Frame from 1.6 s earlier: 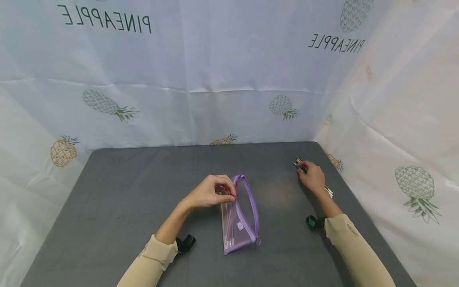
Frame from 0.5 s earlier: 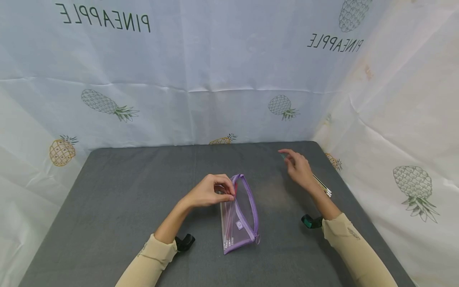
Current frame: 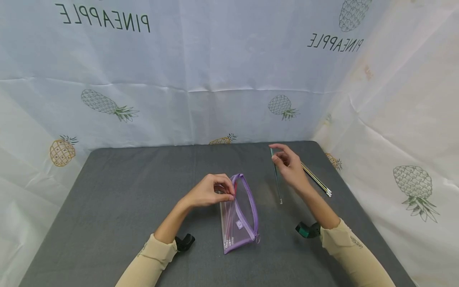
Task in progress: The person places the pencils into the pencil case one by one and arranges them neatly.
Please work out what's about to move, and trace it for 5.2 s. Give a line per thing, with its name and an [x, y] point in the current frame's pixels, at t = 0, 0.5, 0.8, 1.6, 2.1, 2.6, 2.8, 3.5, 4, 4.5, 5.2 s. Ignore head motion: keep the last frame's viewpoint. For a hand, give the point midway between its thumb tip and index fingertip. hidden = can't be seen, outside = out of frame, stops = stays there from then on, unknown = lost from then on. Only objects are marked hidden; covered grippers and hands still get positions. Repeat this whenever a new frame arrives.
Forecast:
teal pencil: [276, 176] [258, 185] [247, 197] [236, 213] hidden hidden hidden hidden hidden hidden hidden
dark blue pencil: [311, 178] [311, 178] [311, 178] [311, 178] [311, 178] [311, 178] [310, 179] [310, 179] [306, 180] [292, 173] [258, 186]
right hand: [272, 152] [261, 160] [250, 172] [244, 185] [269, 173] [295, 165] [300, 166] [298, 167] [293, 164] [282, 151] [259, 158]

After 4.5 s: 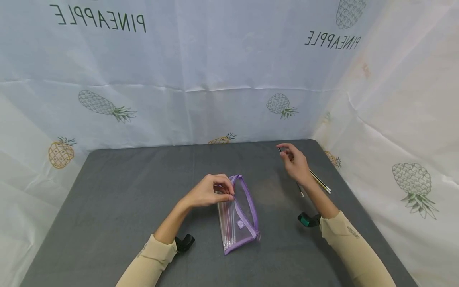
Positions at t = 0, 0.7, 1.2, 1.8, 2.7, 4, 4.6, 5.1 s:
dark blue pencil: [290, 171] [256, 186] [242, 205] [235, 214] hidden hidden hidden hidden
yellow pencil: [313, 175] [313, 175] [313, 175] [313, 175] hidden [300, 172] [284, 172] [257, 187]
right hand: [280, 150] [257, 158] [244, 178] [244, 184] [296, 161] [290, 157] [275, 150] [256, 163]

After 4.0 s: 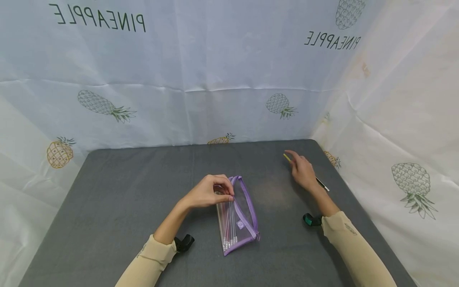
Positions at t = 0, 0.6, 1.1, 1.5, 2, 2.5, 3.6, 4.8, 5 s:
yellow pencil: [299, 172] [283, 171] [256, 187] [244, 204] [238, 209] [236, 212] stops
black pencil: [311, 173] [311, 173] [311, 173] [311, 173] [311, 173] [311, 173] hidden [301, 170] [294, 169]
right hand: [290, 157] [275, 150] [256, 163] [244, 180] [240, 193] [240, 190] [289, 161] [289, 154] [282, 150]

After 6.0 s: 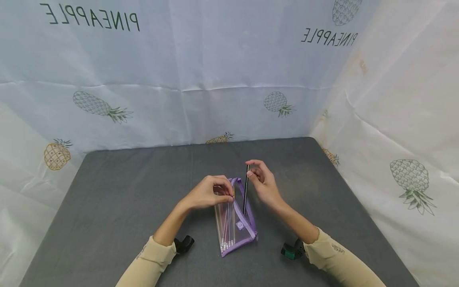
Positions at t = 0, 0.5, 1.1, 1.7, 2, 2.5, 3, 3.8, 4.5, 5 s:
black pencil: [245, 195] [235, 211] hidden hidden hidden hidden hidden hidden hidden hidden
left hand: [233, 201] [233, 200] [233, 200] [235, 200] [229, 199] [214, 193] [216, 189] [219, 214] [221, 227] [225, 228]
right hand: [247, 169] [237, 188] [240, 197] [246, 193] [238, 208] [240, 209] [236, 203] [236, 210] [230, 212] [232, 220]

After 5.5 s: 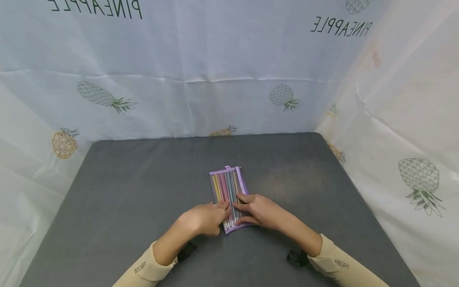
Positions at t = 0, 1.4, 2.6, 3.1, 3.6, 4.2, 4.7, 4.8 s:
left hand: [223, 220] [224, 223] [219, 212] [217, 198] [227, 207] [212, 193] [208, 194] [209, 194]
right hand: [235, 217] [236, 210] [228, 211] [228, 214] [237, 206] [234, 208] [229, 213] [230, 212]

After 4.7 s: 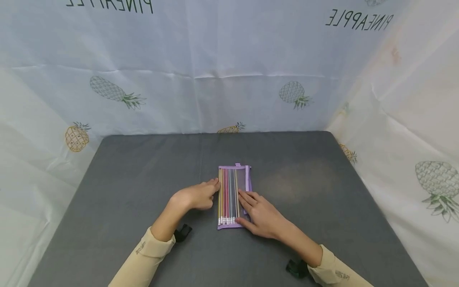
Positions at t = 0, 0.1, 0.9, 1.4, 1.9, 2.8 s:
left hand: [215, 192] [216, 191] [204, 170] [189, 150] [187, 152] [215, 185]
right hand: [236, 211] [237, 210] [258, 175] unknown

